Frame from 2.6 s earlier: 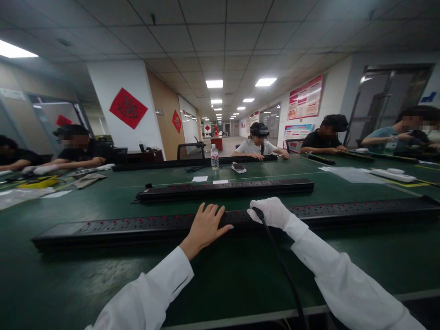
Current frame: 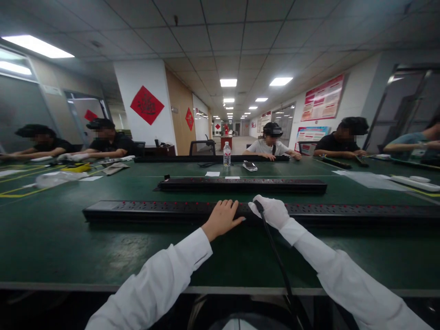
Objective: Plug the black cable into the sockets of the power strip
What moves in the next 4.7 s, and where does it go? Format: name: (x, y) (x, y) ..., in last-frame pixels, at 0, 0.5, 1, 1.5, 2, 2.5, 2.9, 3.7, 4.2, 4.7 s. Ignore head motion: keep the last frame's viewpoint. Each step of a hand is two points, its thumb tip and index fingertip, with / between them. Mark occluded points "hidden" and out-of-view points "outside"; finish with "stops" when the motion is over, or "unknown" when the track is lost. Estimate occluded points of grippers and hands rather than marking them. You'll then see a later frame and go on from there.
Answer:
left hand: (245, 218)/(239, 201) (245, 218)/(240, 202) (242, 215)/(239, 201) (228, 206)/(231, 204) (225, 205)/(231, 203) (229, 204)/(230, 201) stops

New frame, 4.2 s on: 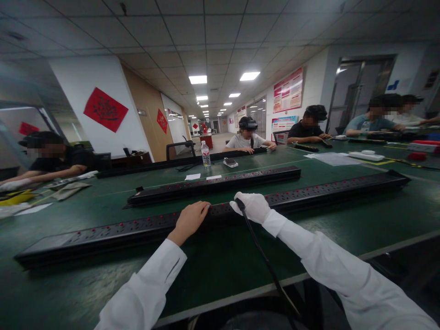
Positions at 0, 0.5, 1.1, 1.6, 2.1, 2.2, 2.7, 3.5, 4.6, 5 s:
left hand: (208, 206)/(211, 205) (208, 206)/(211, 205) (209, 206)/(212, 205) (209, 206)/(211, 204) (209, 207)/(212, 205) (209, 207)/(211, 205) (209, 207)/(212, 204) (240, 220)/(248, 200) (237, 219)/(249, 203) (237, 220)/(249, 204)

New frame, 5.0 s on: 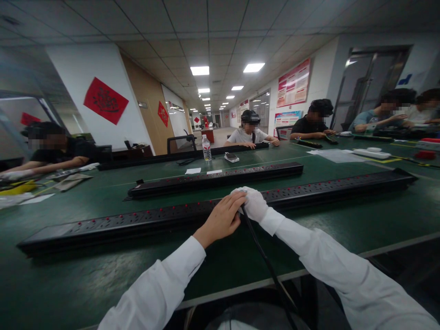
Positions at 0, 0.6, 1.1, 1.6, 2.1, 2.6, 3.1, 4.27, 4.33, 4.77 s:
black power cable with plug: (243, 208) (244, 209) (244, 208) (244, 207) (241, 201) (242, 198) (252, 195) (239, 196) (241, 197) (244, 193)
left hand: (237, 215)/(249, 199) (238, 215)/(250, 197) (236, 216)/(249, 199) (232, 216)/(247, 200) (226, 212)/(229, 195) (226, 211)/(227, 195) stops
right hand: (234, 201)/(233, 198) (235, 199)/(233, 197) (234, 202)/(233, 196) (235, 201)/(236, 195) (233, 199)/(235, 195) (234, 198)/(240, 195) (244, 195)/(248, 193) (235, 185)/(238, 183) (234, 190)/(237, 188) (237, 189)/(239, 188)

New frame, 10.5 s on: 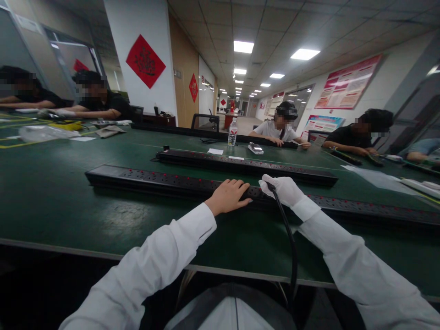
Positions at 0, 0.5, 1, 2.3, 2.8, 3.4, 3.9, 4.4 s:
black power cable with plug: (272, 188) (269, 192) (268, 192) (279, 193) stops
right hand: (263, 185)/(264, 185) (262, 188)/(264, 187) (260, 190)/(266, 189) (270, 193)/(275, 189) stops

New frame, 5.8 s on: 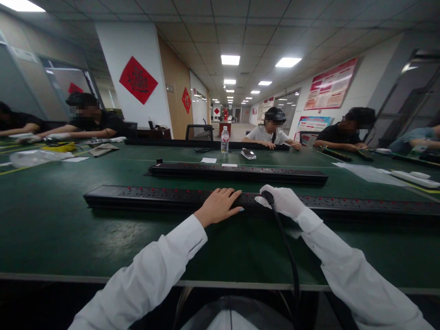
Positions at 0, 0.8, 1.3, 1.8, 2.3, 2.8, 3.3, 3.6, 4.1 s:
black power cable with plug: (269, 197) (269, 197) (268, 197) (269, 197) (269, 198) (270, 194) (270, 194) (281, 176) (264, 166)
right hand: (259, 197)/(263, 193) (260, 198)/(263, 193) (259, 198)/(263, 193) (260, 198)/(263, 194) (260, 196)/(266, 194) (263, 188)/(268, 191) (266, 184)/(268, 188) (270, 168)/(269, 172) (255, 165)/(258, 165)

